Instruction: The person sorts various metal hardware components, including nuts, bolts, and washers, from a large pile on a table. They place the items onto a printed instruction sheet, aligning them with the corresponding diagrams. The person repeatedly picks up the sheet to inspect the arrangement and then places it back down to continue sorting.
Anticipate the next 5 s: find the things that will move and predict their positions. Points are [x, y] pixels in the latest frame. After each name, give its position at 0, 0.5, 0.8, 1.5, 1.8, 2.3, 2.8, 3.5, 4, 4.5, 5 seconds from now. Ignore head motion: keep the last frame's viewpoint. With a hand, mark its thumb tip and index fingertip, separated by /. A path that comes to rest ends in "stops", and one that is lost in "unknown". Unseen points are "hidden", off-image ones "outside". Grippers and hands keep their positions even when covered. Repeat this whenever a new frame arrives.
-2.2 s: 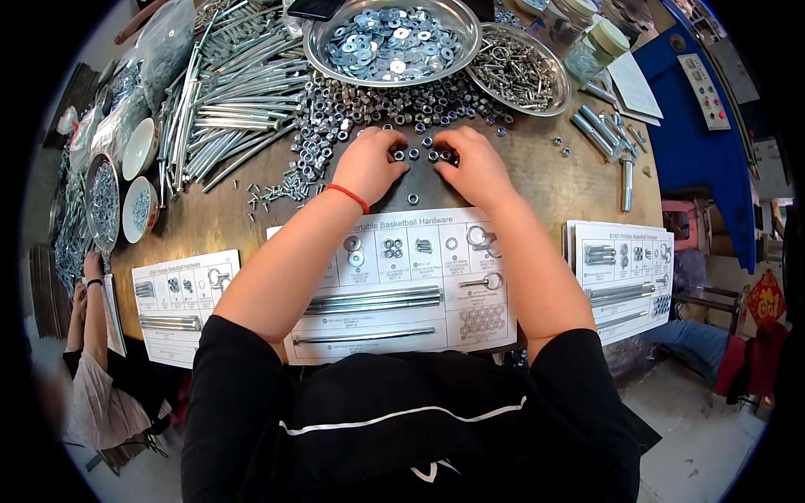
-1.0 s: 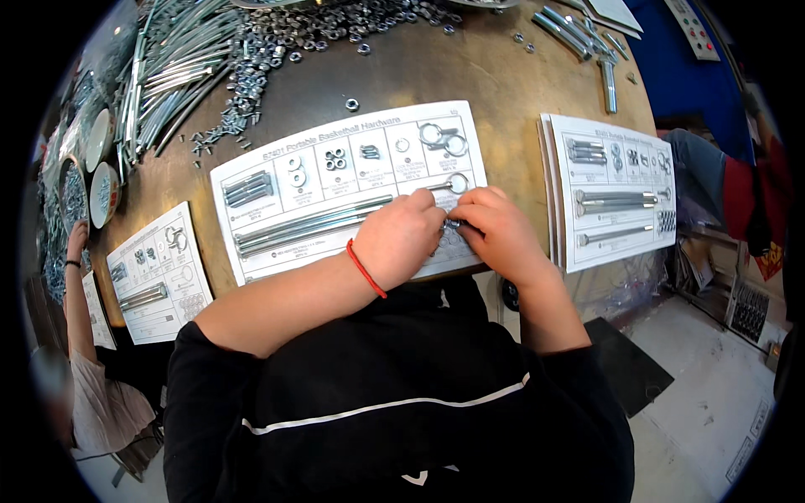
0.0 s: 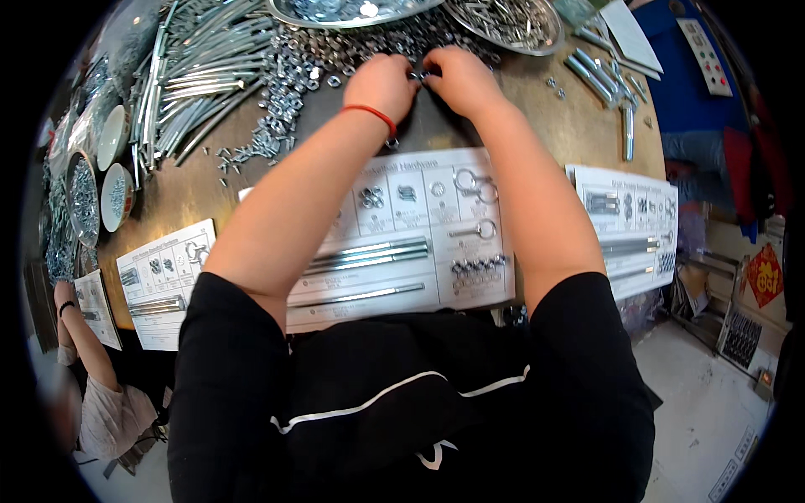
bunch of lock nuts: [478, 264] [478, 264] [480, 262] [476, 263] [476, 263] [476, 263] [476, 263] [476, 263] [476, 263] [471, 248] [458, 236]
bunch of lock nuts: [418, 74] [483, 282] [479, 275] [477, 275] [477, 275] [477, 275] [477, 275] [477, 275] [477, 275] [471, 258] [459, 246]
bunch of lock nuts: hidden hidden hidden hidden [370, 84] [375, 86] [378, 96] [462, 264] [457, 244] [454, 245] [452, 248]
left hand: [416, 84]/[404, 74] [457, 293]/[464, 280] [463, 283]/[469, 258] [360, 91]/[347, 70] [357, 90]/[347, 86] [364, 88]/[351, 78] [364, 105]/[354, 96] [451, 305]/[457, 292] [464, 288]/[455, 263] [462, 290]/[471, 253] [449, 290]/[455, 259]
right hand: [429, 79]/[428, 64] [491, 288]/[494, 276] [486, 278]/[487, 256] [439, 96]/[441, 73] [418, 76]/[421, 67] [416, 72]/[418, 61] [378, 90]/[370, 78] [487, 296]/[486, 285] [480, 287]/[497, 276] [486, 283]/[483, 251] [494, 285]/[491, 254]

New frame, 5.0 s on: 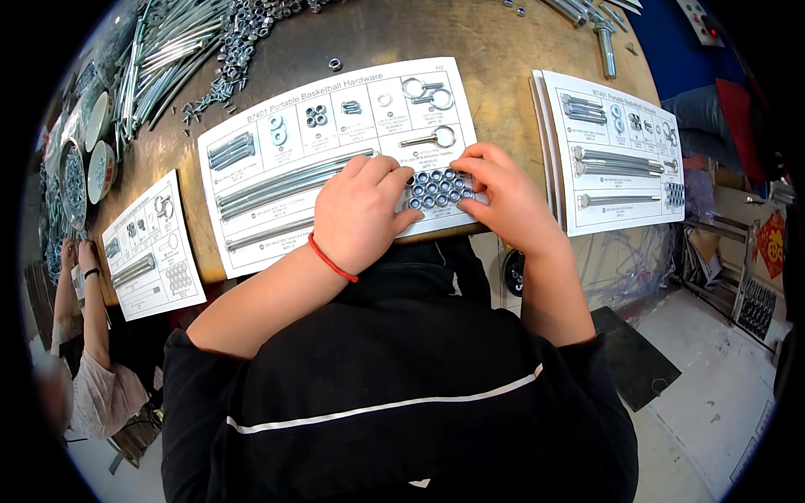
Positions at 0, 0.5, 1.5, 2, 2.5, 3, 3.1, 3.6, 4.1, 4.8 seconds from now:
printed hardware sheet: [338, 161] [337, 167] [476, 131] [629, 159] [623, 163] [632, 145] stops
printed hardware sheet: [151, 249] [151, 249] [151, 249] [151, 249] [151, 249] [151, 249] [151, 249] [197, 234] [218, 225] [325, 172]
bunch of lock nuts: [435, 177] [675, 193] [675, 193] [675, 193] [675, 193] hidden hidden hidden hidden hidden
bunch of lock nuts: [438, 189] [674, 200] [674, 200] [674, 200] [674, 200] hidden hidden hidden hidden hidden
bunch of lock nuts: [438, 201] [674, 209] [674, 209] [674, 209] [674, 209] hidden hidden hidden hidden hidden
left hand: [410, 215]/[410, 174] [218, 222]/[199, 205] [200, 176]/[264, 133] [530, 120]/[546, 122] [562, 139]/[566, 131] [399, 111]/[391, 74] [250, 157]/[227, 128] [139, 314]/[142, 304] [166, 298]/[167, 299] [171, 132]/[162, 120]
right hand: [464, 208]/[455, 169] [451, 199]/[475, 154] [629, 171]/[640, 153] [707, 184]/[709, 178] [691, 179]/[691, 175] [716, 116]/[714, 107] [690, 55]/[688, 33] [242, 154]/[233, 129] [291, 123]/[301, 100] [464, 65]/[468, 52]

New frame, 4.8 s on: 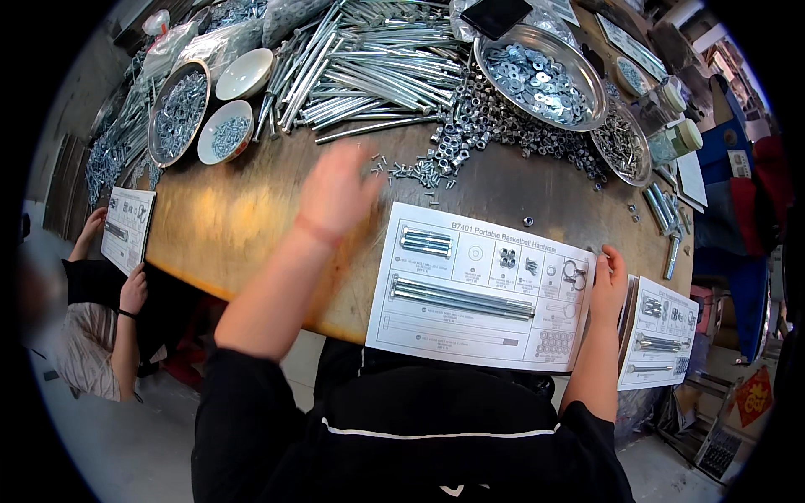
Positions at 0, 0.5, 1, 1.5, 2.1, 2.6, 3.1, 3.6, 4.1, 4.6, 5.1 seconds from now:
long steel bolt: hidden [345, 25] [463, 332] [461, 332] [476, 336] stops
pin with pull ring: hidden hidden hidden hidden [609, 153] [621, 253] [571, 310] stops
bunch of lock nuts: hidden hidden hidden hidden hidden hidden hidden hidden [543, 181] [540, 190] [531, 197]
left hand: [378, 176]/[371, 154] [332, 41]/[335, 26] [474, 342]/[494, 330] [388, 328]/[387, 313] [371, 304]/[368, 293] [365, 299]/[362, 289] [369, 291]/[366, 278] [535, 173]/[523, 138] [526, 198]/[521, 172] [528, 192]/[519, 184] [531, 208]/[520, 196]
right hand: [600, 258]/[603, 246] [624, 283]/[631, 269] [513, 344]/[519, 336] [518, 343]/[521, 336] [605, 158]/[606, 153] [616, 250]/[623, 246] [568, 310]/[571, 301] [554, 164]/[565, 146] [552, 200]/[558, 183] [550, 197]/[555, 194] [534, 202]/[531, 192]

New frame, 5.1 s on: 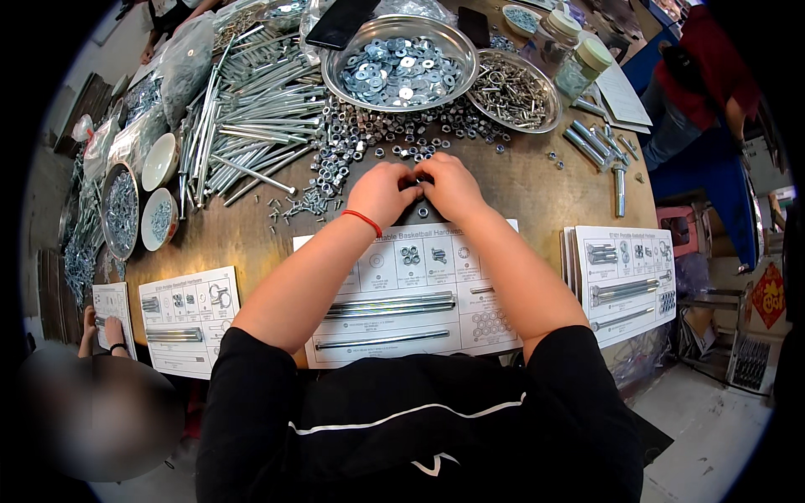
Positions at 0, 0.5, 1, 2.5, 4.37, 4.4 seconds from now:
bunch of lock nuts: [419, 182] [431, 185] [494, 290] [490, 316] stops
bunch of lock nuts: hidden hidden hidden [447, 164] [492, 325] [492, 325]
left hand: [417, 195]/[406, 186] [404, 183]/[393, 169] [469, 301]/[469, 286] [400, 157]/[397, 150] [427, 164]/[417, 155] [427, 162]/[418, 155]
right hand: [424, 186]/[418, 177] [435, 192]/[430, 181] [505, 297]/[505, 284] [446, 169]/[447, 159] [424, 146]/[432, 146] [425, 147]/[431, 147]

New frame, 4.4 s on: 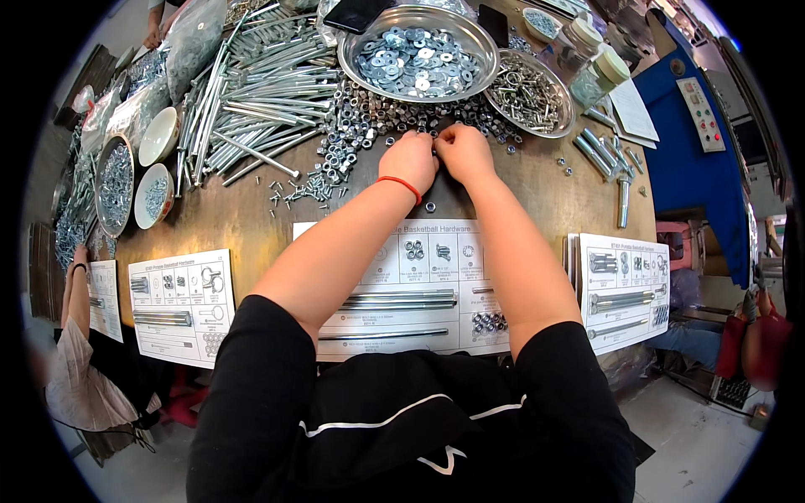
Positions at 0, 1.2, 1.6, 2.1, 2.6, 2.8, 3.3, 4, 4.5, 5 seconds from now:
bunch of lock nuts: [435, 142] [483, 301] [493, 336] [488, 330] [495, 329] [497, 327] [494, 329] [487, 335] stops
left hand: [436, 157]/[427, 149] [454, 309]/[456, 295] [473, 345]/[477, 331] [470, 338]/[482, 309] [482, 338]/[490, 308] [485, 335]/[493, 308] [474, 339]/[484, 311] [380, 344]/[373, 302] [336, 317]/[330, 290] [342, 305]/[339, 280]
right hand: [435, 141]/[442, 142] [503, 305]/[506, 294] [499, 345]/[508, 333] [502, 335]/[513, 310] [501, 333]/[506, 306] [506, 337]/[514, 313] [501, 336]/[504, 307] [483, 158]/[487, 130] [444, 103]/[447, 91] [442, 81]/[447, 75]

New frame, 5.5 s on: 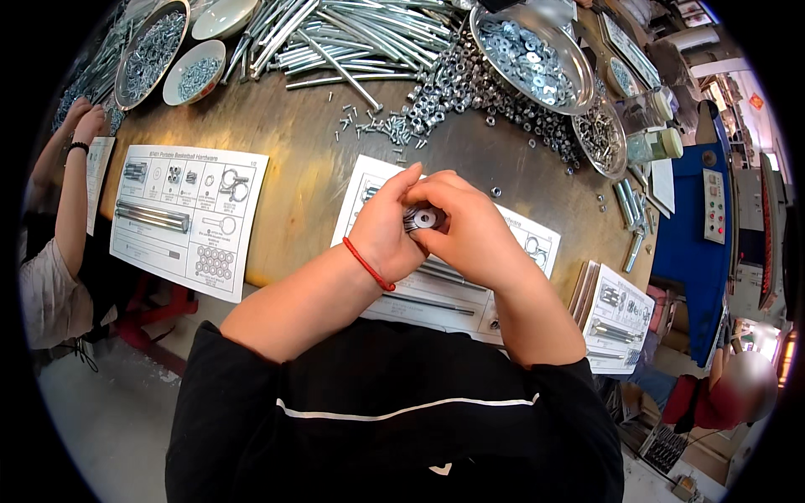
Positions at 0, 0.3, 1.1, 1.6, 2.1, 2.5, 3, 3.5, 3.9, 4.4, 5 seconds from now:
stack of flat washers: [421, 220] [404, 245] [409, 278] [432, 299] [432, 300] [408, 279] [426, 303] [410, 299] [390, 285] [307, 251] hidden
small stack of flat washers: hidden hidden hidden hidden [439, 300] [445, 213] stops
small stack of flat washers: hidden hidden hidden hidden hidden hidden hidden [456, 247] [436, 226] stops
left hand: [409, 166]/[444, 177] [395, 197]/[431, 200] [396, 211]/[453, 227] [434, 312]/[444, 298] [430, 317]/[439, 298] [411, 296]/[417, 278] [432, 320]/[433, 301] [413, 318]/[421, 293] [391, 303]/[403, 282] [328, 254]/[325, 226] [323, 228]/[319, 240]
right hand: [424, 230]/[409, 203] [426, 250]/[414, 231] [416, 289]/[415, 279] [442, 310]/[436, 292] [437, 313]/[434, 287] [445, 220]/[451, 208] [435, 313]/[424, 294] [452, 258]/[459, 241] [441, 248]/[457, 234] [446, 279]/[466, 247] [538, 316]/[545, 299]

